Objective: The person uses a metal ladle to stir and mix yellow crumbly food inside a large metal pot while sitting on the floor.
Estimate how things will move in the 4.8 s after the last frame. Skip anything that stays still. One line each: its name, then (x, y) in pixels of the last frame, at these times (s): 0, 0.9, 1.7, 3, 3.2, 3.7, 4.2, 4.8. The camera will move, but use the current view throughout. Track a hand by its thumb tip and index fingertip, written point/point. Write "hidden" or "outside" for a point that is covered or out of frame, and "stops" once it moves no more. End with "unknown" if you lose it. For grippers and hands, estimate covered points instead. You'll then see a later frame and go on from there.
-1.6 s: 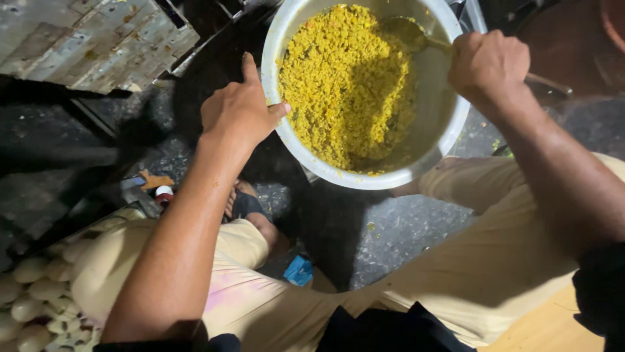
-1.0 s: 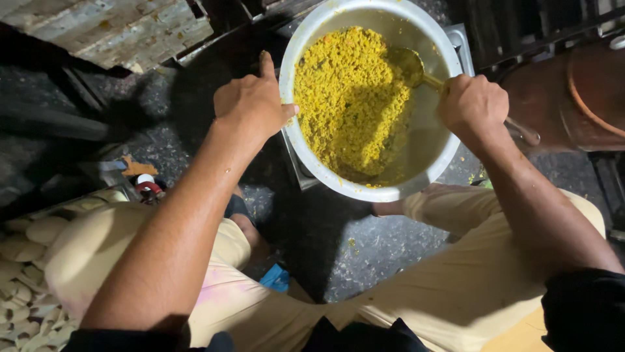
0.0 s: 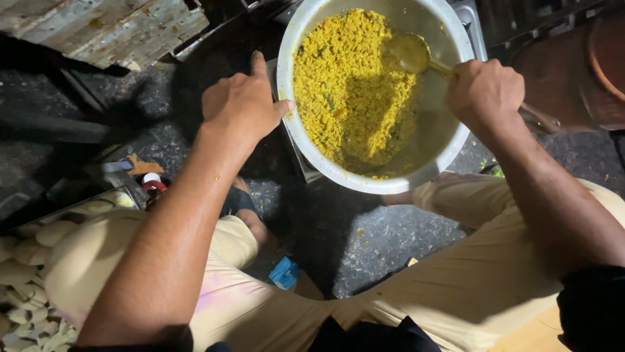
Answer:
metal ladle: (439, 67) (378, 124) (400, 137) (428, 86) (426, 87) (425, 91) (421, 92) (408, 82)
left hand: (289, 108)/(251, 50) (288, 108)/(254, 49) (290, 108)/(257, 47) (294, 108)/(263, 48) (296, 105)/(263, 53) (294, 105)/(262, 46) (298, 105)/(263, 46) (284, 114)/(258, 74)
right hand: (456, 72)/(465, 82) (413, 122)/(431, 138) (423, 134)/(442, 143) (454, 87)/(456, 100) (452, 91)/(452, 103) (453, 96)/(451, 107) (447, 101)/(442, 105) (428, 84)/(431, 92)

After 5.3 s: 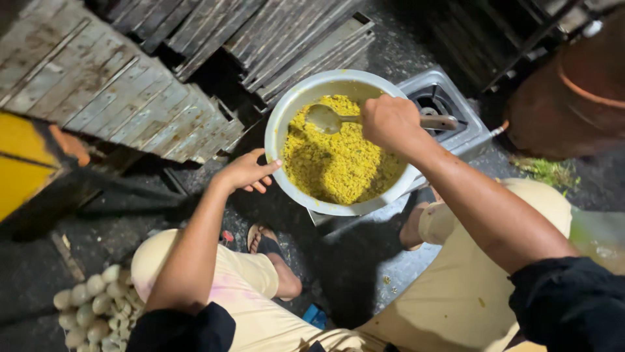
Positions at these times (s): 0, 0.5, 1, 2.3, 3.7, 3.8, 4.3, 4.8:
metal ladle: (352, 119) (372, 114) (388, 113) (356, 112) (372, 133) (371, 136) (368, 110) (348, 162)
large metal pot of yellow food: (343, 143) (336, 139) (328, 139) (327, 139) (330, 131) stops
left hand: (280, 161)/(268, 152) (273, 164)/(253, 144) (271, 162)/(257, 140) (273, 162)/(256, 133) (272, 164)/(259, 136) (271, 164)/(260, 137) stops
right hand: (369, 119)/(373, 121) (387, 113)/(395, 114) (398, 111)/(404, 109) (369, 118)/(384, 119) (395, 120)/(401, 124) (396, 120)/(394, 126) (386, 114)/(394, 117) (366, 154)/(367, 155)

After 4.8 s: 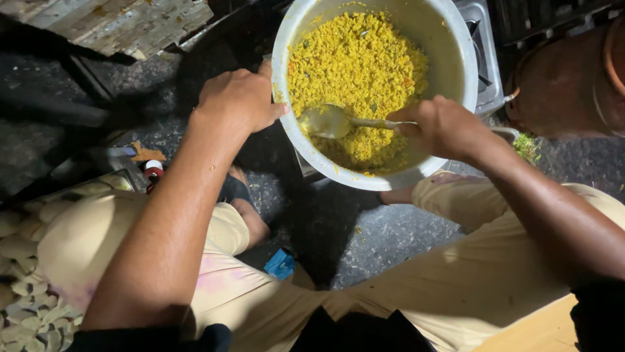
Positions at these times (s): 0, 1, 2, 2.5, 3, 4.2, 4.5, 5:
metal ladle: (375, 123) (434, 55) (434, 54) (439, 52) (439, 56) (425, 63) (425, 64) (393, 90)
right hand: (404, 121)/(399, 120) (456, 66)/(451, 60) (454, 67)/(452, 67) (463, 68)/(454, 62) (464, 81)/(455, 74) (443, 89)/(447, 97) (437, 91)/(444, 101) (423, 112)/(423, 103)

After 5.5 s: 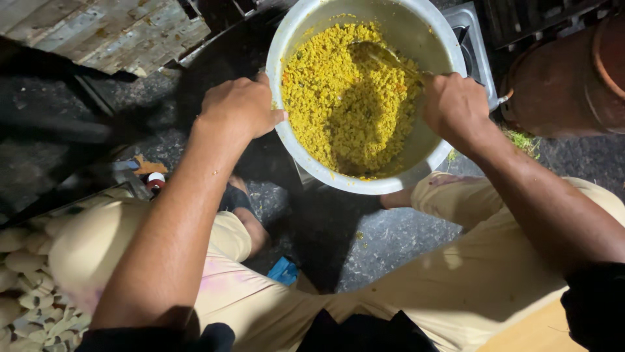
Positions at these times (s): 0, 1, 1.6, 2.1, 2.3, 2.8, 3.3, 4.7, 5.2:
metal ladle: (410, 71) (423, 65) (414, 57) (416, 69) (415, 73) (387, 112) (345, 146) (415, 53) (403, 64)
left hand: (282, 117)/(261, 85) (282, 115)/(259, 87) (280, 106)/(264, 93) (282, 110)/(269, 98) (283, 108)/(266, 100) (281, 108)/(264, 100) (281, 110)/(266, 101) (286, 112)/(269, 96) (285, 112)/(271, 93)
right hand: (428, 90)/(430, 85) (441, 75)/(445, 91) (441, 91)/(442, 89) (431, 95)/(435, 100) (428, 108)/(429, 112) (401, 131)/(396, 125) (359, 150)/(354, 149) (438, 83)/(435, 66) (428, 88)/(428, 91)

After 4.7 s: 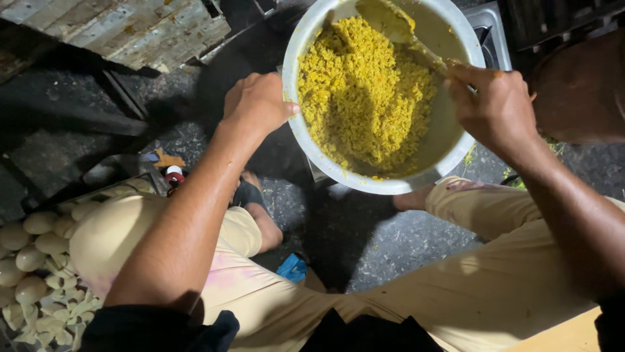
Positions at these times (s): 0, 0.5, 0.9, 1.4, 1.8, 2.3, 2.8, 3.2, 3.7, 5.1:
metal ladle: (428, 53) (415, 64) (409, 59) (382, 135) (356, 149) (412, 68) (402, 150) (351, 129) (377, 80) (347, 140)
large metal pot of yellow food: (385, 91) (382, 90) (375, 95) (362, 94) (363, 92) (366, 97) (361, 90) (368, 88) (374, 91) (360, 91)
left hand: (295, 109)/(280, 93) (295, 109)/(282, 90) (291, 108)/(283, 103) (285, 106)/(281, 112) (281, 106)/(278, 93) (286, 104)/(281, 91) (278, 101)/(282, 90) (285, 95)/(285, 87) (288, 101)/(295, 87) (278, 104)/(289, 92)
right hand: (451, 83)/(448, 67) (440, 89)/(440, 92) (434, 80)/(439, 87) (397, 137)/(392, 130) (358, 151)/(353, 150) (437, 96)/(444, 94) (404, 149)/(425, 159) (365, 131)/(364, 138) (398, 90)/(401, 74) (356, 142)/(352, 149)

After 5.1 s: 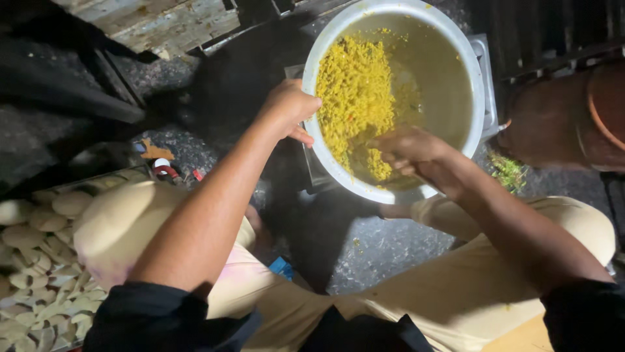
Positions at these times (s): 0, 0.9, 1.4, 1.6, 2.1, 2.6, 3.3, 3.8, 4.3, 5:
metal ladle: (373, 145) (366, 126) (431, 80) (426, 142) (373, 128) (442, 148) (452, 105) (419, 115) (418, 120) (426, 113)
large metal pot of yellow food: (394, 101) (386, 105) (393, 103) (398, 102) (405, 94) (409, 106) (392, 118) (391, 116) (386, 115) (386, 109)
left hand: (315, 105)/(322, 94) (311, 112)/(314, 105) (318, 108)/(321, 105) (323, 105)/(322, 105) (331, 100)/(329, 101) (334, 106)/(329, 103) (324, 107)/(306, 84) (324, 106)/(302, 77) (323, 103)/(296, 75) (326, 98)/(296, 68)
right hand: (382, 147)/(376, 154) (405, 129)/(381, 115) (444, 93)/(429, 78) (446, 151)/(446, 150) (382, 139)/(365, 135) (453, 162)/(439, 151) (460, 153)/(469, 120) (435, 148)/(423, 119) (434, 157)/(422, 123) (436, 146)/(428, 119)

